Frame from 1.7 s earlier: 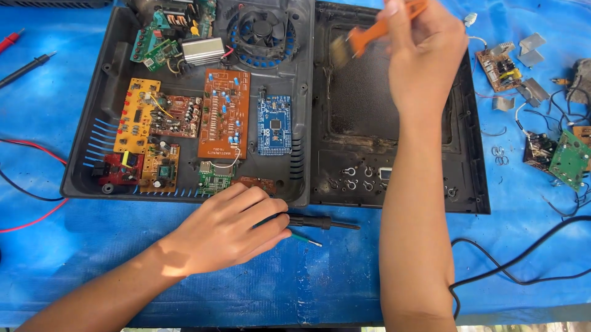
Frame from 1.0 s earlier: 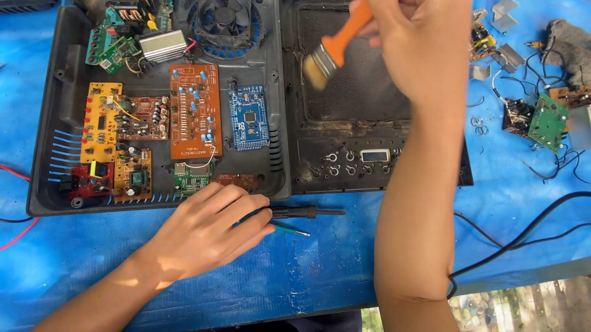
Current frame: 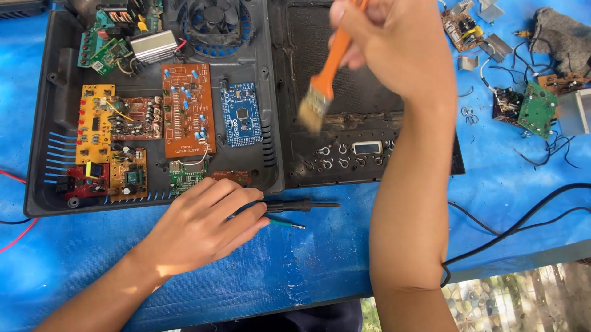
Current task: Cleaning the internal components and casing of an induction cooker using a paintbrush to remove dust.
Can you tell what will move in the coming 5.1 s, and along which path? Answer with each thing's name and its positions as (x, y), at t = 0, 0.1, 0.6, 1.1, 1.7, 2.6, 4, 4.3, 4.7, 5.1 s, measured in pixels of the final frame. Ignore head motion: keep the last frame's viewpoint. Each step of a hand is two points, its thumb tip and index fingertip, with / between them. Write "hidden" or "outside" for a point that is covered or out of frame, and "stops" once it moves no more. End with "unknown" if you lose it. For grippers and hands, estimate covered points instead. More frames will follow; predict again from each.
orange-handled paintbrush: (332, 63) (330, 72) (345, 73) (338, 82) (362, 79) outside (368, 78) (351, 80) (335, 78) (317, 66)
right hand: (335, 13)/(334, 23) (327, 26)/(326, 37) (337, 33)/(338, 60) (328, 31)/(330, 57) (360, 15)/(354, 42) outside (341, 18)/(363, 59) (329, 40)/(346, 66) (325, 41)/(344, 68) (308, 30)/(318, 57)

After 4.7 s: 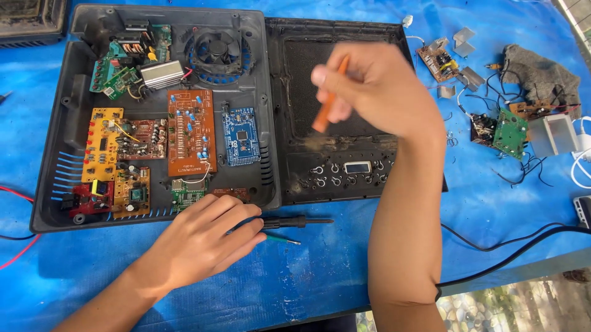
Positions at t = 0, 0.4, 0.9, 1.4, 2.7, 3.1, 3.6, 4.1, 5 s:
orange-handled paintbrush: (327, 105) (311, 95) (305, 86) (301, 81) (301, 98) (303, 81) (294, 124) (300, 132) (292, 110)
right hand: (318, 74)/(335, 97) (304, 66)/(312, 88) (293, 32)/(304, 66) (292, 29)/(299, 58) (284, 58)/(292, 78) (305, 45)/(302, 64) (282, 78)/(289, 99) (285, 79)/(294, 101) (289, 57)/(293, 80)

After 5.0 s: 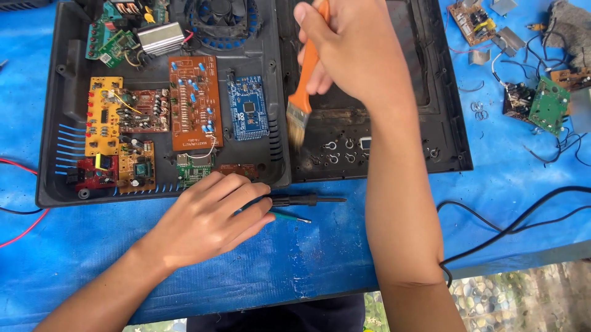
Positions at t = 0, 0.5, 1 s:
orange-handled paintbrush: (306, 78) (322, 67) (336, 81)
right hand: (304, 13)/(308, 43) (313, 11)/(323, 47) (319, 9)/(326, 46)

